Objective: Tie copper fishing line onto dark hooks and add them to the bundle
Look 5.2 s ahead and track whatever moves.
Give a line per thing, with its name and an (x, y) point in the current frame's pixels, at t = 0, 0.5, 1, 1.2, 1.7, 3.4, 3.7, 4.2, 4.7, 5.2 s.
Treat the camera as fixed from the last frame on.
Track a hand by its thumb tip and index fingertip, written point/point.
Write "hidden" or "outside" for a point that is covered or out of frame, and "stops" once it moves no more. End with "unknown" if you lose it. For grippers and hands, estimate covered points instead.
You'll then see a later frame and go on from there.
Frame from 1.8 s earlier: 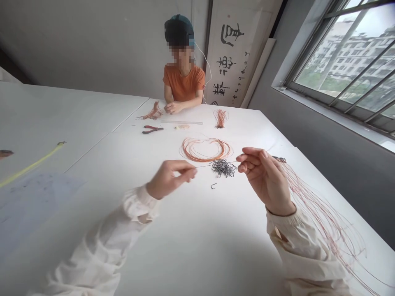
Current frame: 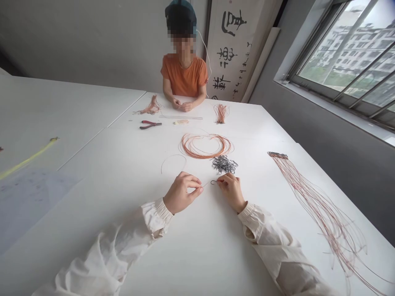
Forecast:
dark fishing hook: (214, 183) (210, 194) (208, 194) (208, 191) (209, 192) hidden (216, 199) (213, 194) (214, 196) (213, 201)
single copper fishing line: (181, 156) (181, 159) (178, 162) (179, 162) (181, 160) (225, 228) (208, 235) (202, 251) (202, 249) (221, 192)
left hand: (204, 189)/(204, 194) (208, 196)/(210, 199) (209, 195)/(208, 203) (209, 192)/(209, 199) (209, 194)/(210, 198) outside (216, 204)/(219, 210) (212, 194)/(218, 204) (214, 198)/(220, 203) (214, 204)/(214, 211)
right hand: (218, 181)/(217, 183) (212, 192)/(210, 195) (213, 197)/(210, 191) (214, 193)/(212, 195) (215, 194)/(213, 194) (237, 170)/(236, 167) (228, 187)/(230, 159) (215, 206)/(211, 188) (214, 207)/(212, 179) (229, 189)/(229, 191)

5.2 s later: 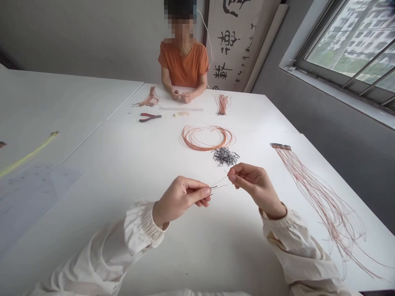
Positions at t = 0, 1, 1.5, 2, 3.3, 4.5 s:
dark fishing hook: (212, 188) (212, 196) (210, 195) (212, 200) stops
single copper fishing line: (221, 180) (213, 203) (206, 210) (200, 222) (212, 199) (213, 199)
left hand: (214, 191)/(214, 198) (213, 197)/(210, 208) (209, 195)/(209, 206) (210, 205)/(214, 208) (211, 199)/(211, 211) (208, 201)/(214, 207)
right hand: (229, 177)/(228, 179) (219, 193)/(219, 197) (217, 197)/(216, 198) (223, 201)/(216, 202) stops

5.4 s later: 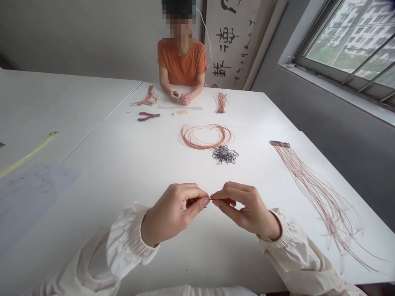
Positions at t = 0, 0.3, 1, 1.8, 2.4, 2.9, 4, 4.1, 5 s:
dark fishing hook: (208, 201) (208, 201) (208, 203) (202, 182) (209, 196) (211, 196) (211, 196) (211, 196) (207, 197)
single copper fishing line: (210, 200) (211, 200) (211, 202) (209, 210) (213, 203) (213, 216) (216, 218) (215, 217) (211, 193)
left hand: (208, 199)/(209, 210) (209, 200)/(208, 210) (209, 201)/(206, 216) (202, 181)/(202, 191) (207, 196)/(199, 211) (208, 196)/(205, 211) (209, 198)/(206, 210) (209, 198)/(209, 209) (209, 194)/(209, 204)
right hand: (219, 202)/(212, 203) (219, 202)/(213, 204) (219, 204)/(214, 200) (215, 185)/(216, 187) (214, 190)/(213, 192) (211, 189)/(213, 191) (213, 191)/(214, 193) (214, 191)/(215, 193) (215, 196)/(213, 197)

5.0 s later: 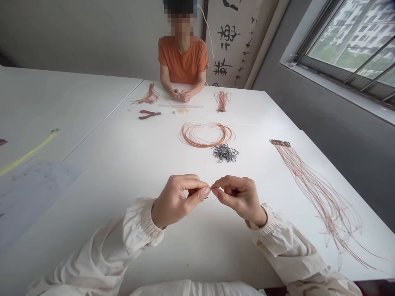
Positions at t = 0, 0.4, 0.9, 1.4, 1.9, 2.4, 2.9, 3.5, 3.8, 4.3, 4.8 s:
dark fishing hook: (208, 193) (209, 197) (205, 188) (209, 193) (207, 191) (208, 193) (206, 188) (210, 196) (210, 194) (208, 190) (211, 201)
single copper fishing line: (211, 189) (212, 193) (202, 207) (216, 204) (213, 214) (213, 203) (208, 202) (213, 194) (214, 208) (210, 185) (206, 216)
left hand: (209, 190)/(210, 199) (210, 195)/(213, 204) (205, 186)/(205, 197) (206, 192)/(203, 204) (206, 190)/(210, 198) (207, 192)/(205, 205) (205, 188)/(207, 196) (209, 195)/(207, 208) (208, 193)/(212, 202) (209, 187)/(210, 197) (211, 195)/(212, 205)

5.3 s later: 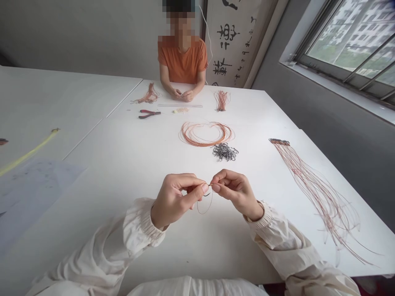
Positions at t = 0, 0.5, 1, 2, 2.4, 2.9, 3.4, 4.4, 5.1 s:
dark fishing hook: (207, 191) (207, 185) (211, 196) (210, 191) (205, 184) (208, 186) (204, 180) (205, 185) (208, 192)
single copper fishing line: (204, 213) (209, 183) (216, 214) (212, 207) (206, 198) (205, 203) (207, 181) (205, 205) (207, 213)
left hand: (206, 187)/(208, 197) (205, 185)/(205, 196) (209, 194)/(210, 205) (209, 190)/(210, 199) (205, 183)/(205, 192) (209, 183)/(209, 192) (204, 179)/(203, 189) (204, 182)/(206, 191) (213, 184)/(206, 200)

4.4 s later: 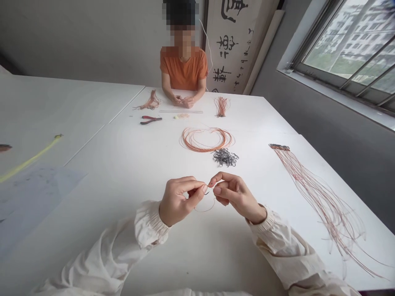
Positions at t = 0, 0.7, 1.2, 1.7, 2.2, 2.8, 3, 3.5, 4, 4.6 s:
dark fishing hook: (207, 191) (210, 198) (198, 187) (180, 169) (183, 169) (209, 193) (210, 193) (205, 188) (201, 181) (196, 179)
single copper fishing line: (207, 210) (208, 220) (218, 218) (201, 178) (196, 187) (210, 191) (212, 189) (227, 174) (209, 168) (206, 205)
left hand: (206, 188)/(207, 197) (214, 189)/(208, 205) (202, 178)/(201, 190) (181, 161)/(183, 171) (184, 160)/(189, 166) (208, 191)/(210, 204) (210, 192)/(210, 207) (207, 190)/(209, 199) (203, 178)/(207, 184) (198, 174)/(202, 180)
right hand: (214, 189)/(212, 187) (215, 189)/(216, 193) (215, 192)/(215, 193) (222, 194)/(217, 193) (209, 205)/(204, 203) (214, 186)/(211, 187) (216, 186)/(216, 193) (255, 157)/(255, 163) (207, 205)/(205, 193) (203, 194)/(204, 200)

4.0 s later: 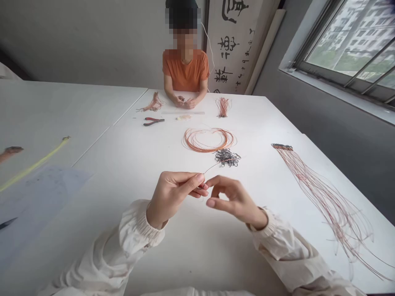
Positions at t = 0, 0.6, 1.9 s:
single copper fishing line: (211, 168) (208, 204) (205, 209)
right hand: (209, 204)/(207, 192) (205, 194)/(206, 200) (206, 194)/(206, 195)

